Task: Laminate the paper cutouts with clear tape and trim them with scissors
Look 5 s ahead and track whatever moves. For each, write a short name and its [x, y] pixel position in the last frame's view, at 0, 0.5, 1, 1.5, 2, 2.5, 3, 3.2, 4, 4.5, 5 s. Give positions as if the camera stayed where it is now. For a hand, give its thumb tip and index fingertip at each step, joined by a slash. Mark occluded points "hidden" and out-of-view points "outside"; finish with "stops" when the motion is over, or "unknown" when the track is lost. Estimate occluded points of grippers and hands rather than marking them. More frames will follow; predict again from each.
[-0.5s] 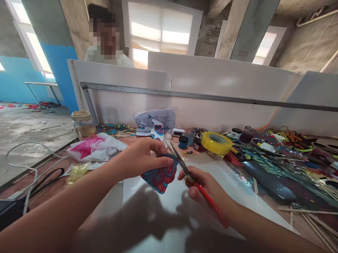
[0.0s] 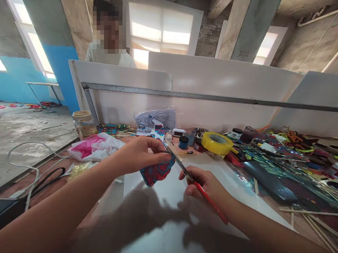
red and blue patterned paper cutout: [157, 170] [172, 148] [163, 155] [162, 155] [163, 154] [162, 148] [160, 148] [162, 152] [162, 151] [161, 147] [162, 142]
scissors with red and yellow handles: [190, 178] [201, 173] [197, 182] [196, 178] [196, 177] [194, 176] [192, 178] [193, 178] [194, 176] stops
left hand: [173, 156]/[163, 162] [183, 177]/[183, 157] [174, 155]/[178, 160] [174, 155]/[174, 161] [174, 155]/[174, 163] [172, 151]/[172, 158] [175, 151]/[174, 156] [177, 156]/[177, 160] [177, 155]/[177, 161] [176, 151]/[177, 159] [176, 148]/[176, 154]
right hand: [178, 189]/[181, 183] [203, 175]/[186, 175] [200, 190]/[180, 185] [196, 184]/[182, 183] [188, 182]/[184, 181] [183, 183]/[184, 181] [193, 185]/[180, 184] [192, 184]/[180, 182] [182, 182]/[183, 182] [182, 183]/[183, 182] [181, 181]/[183, 181]

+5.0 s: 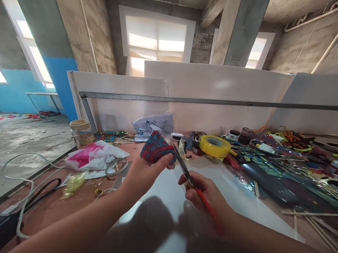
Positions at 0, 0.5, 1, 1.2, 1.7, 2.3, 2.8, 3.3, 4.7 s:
red and blue patterned paper cutout: [157, 148] [159, 150] [161, 151] [162, 152] [167, 153] [168, 154] [170, 154] [169, 154] [167, 199]
scissors with red and yellow handles: [191, 181] [191, 182] [191, 181] [191, 181] [193, 182] [195, 181] [194, 179] [199, 167] [190, 198]
left hand: [171, 155]/[171, 160] [172, 155]/[170, 169] [174, 159]/[171, 172] [174, 160]/[172, 172] [172, 150]/[170, 151] [173, 153]/[174, 155] [174, 153]/[175, 154] [172, 150]/[172, 153] [165, 178]/[165, 181]
right hand: [178, 187]/[180, 187] [188, 190]/[179, 187] [179, 189]/[180, 186] [180, 191]/[181, 187] [191, 189]/[179, 187] [192, 188]/[179, 186] [195, 181]/[179, 181] [196, 165]/[184, 170] [183, 202]/[176, 206]

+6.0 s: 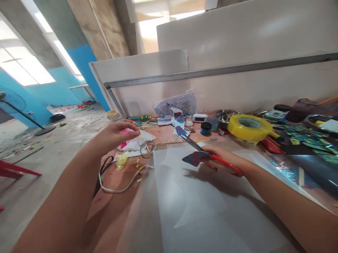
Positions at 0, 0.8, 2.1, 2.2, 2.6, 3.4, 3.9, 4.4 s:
red and blue patterned paper cutout: [195, 158] [195, 153] [227, 141] [231, 153] [214, 178] [194, 140] [183, 135] [173, 132]
scissors with red and yellow handles: [206, 153] [211, 147] [268, 126] [262, 129] [226, 156] [241, 142] [235, 146] [211, 164]
left hand: [141, 134]/[138, 135] [123, 161]/[122, 152] [186, 130]/[193, 136] [183, 129]/[195, 138] [210, 174]/[204, 179] [195, 141]/[195, 145] [194, 142]/[197, 144] [184, 135]/[185, 139]
right hand: [203, 160]/[202, 164] [201, 153]/[207, 160] [238, 133]/[240, 126] [236, 140]/[235, 133] [214, 160]/[209, 158] [218, 151]/[219, 140] [230, 151]/[214, 146] [209, 173]/[196, 166]

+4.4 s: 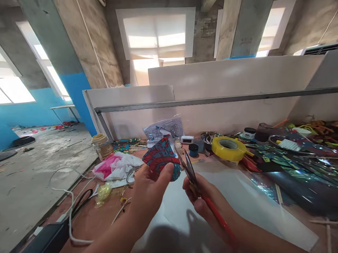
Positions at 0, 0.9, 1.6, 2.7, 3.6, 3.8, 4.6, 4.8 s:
red and blue patterned paper cutout: [162, 159] [166, 163] [167, 167] [165, 162] stops
left hand: [172, 162]/[173, 165] [176, 167]/[178, 173] [177, 170]/[182, 180] [172, 165]/[174, 179] [170, 164]/[174, 177] [170, 164]/[172, 176] [173, 165]/[175, 179] [172, 166]/[173, 179]
right hand: [195, 200]/[185, 192] [194, 204]/[182, 192] [194, 201]/[184, 193] [195, 206]/[185, 198] [185, 205]/[189, 195] [187, 204]/[188, 197] [202, 205]/[189, 194] [201, 208]/[191, 195]

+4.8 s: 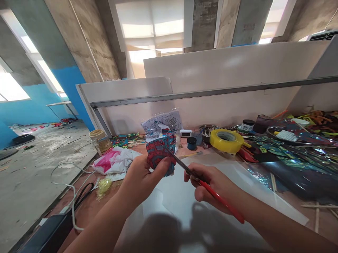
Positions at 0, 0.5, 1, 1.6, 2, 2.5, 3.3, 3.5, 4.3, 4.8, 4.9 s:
red and blue patterned paper cutout: [161, 153] [163, 153] [161, 156] [166, 162] [168, 163] [169, 163] [169, 164] [170, 163] [177, 164] hidden hidden
scissors with red and yellow handles: [199, 181] [198, 183] [195, 186] [198, 182] [196, 181] [196, 181] [196, 181] [196, 180] [204, 171] [200, 165] [198, 167]
left hand: [168, 158]/[170, 170] [173, 156]/[176, 164] [167, 152]/[167, 157] [170, 158]/[172, 163] [171, 163]/[173, 169] [173, 163]/[172, 170] [176, 162]/[175, 168] [175, 162]/[174, 168] [187, 164]/[187, 170] [167, 158]/[171, 150] [170, 158]/[170, 155]
right hand: [195, 197]/[187, 185] [199, 196]/[183, 185] [194, 200]/[183, 190] [203, 197]/[182, 183] [203, 198]/[180, 185] [199, 197]/[184, 188] [180, 190]/[185, 187] [180, 196]/[185, 188] [187, 177]/[187, 166] [209, 161]/[193, 158] [205, 163]/[192, 160]

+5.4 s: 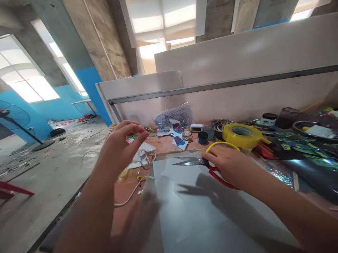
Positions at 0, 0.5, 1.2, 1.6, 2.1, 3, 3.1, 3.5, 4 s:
red and blue patterned paper cutout: hidden hidden [204, 157] [208, 160] [198, 164] [192, 169] stops
scissors with red and yellow handles: [205, 162] [205, 164] [228, 165] [227, 161] [238, 146] [211, 171] [210, 171] [210, 171] [216, 165]
left hand: [149, 137]/[146, 140] [124, 168]/[122, 165] [149, 159]/[147, 156] [201, 149]/[201, 149] [188, 147]/[190, 152] [183, 147]/[184, 157] [183, 146]/[184, 157] [183, 149]/[183, 160] [184, 148]/[185, 157]
right hand: [217, 160]/[205, 161] [217, 161]/[203, 161] [212, 165]/[201, 154] [207, 169]/[199, 157] [232, 154]/[216, 149] [199, 188]/[197, 177] [199, 190]/[196, 177] [197, 192]/[195, 177] [200, 182]/[201, 167]

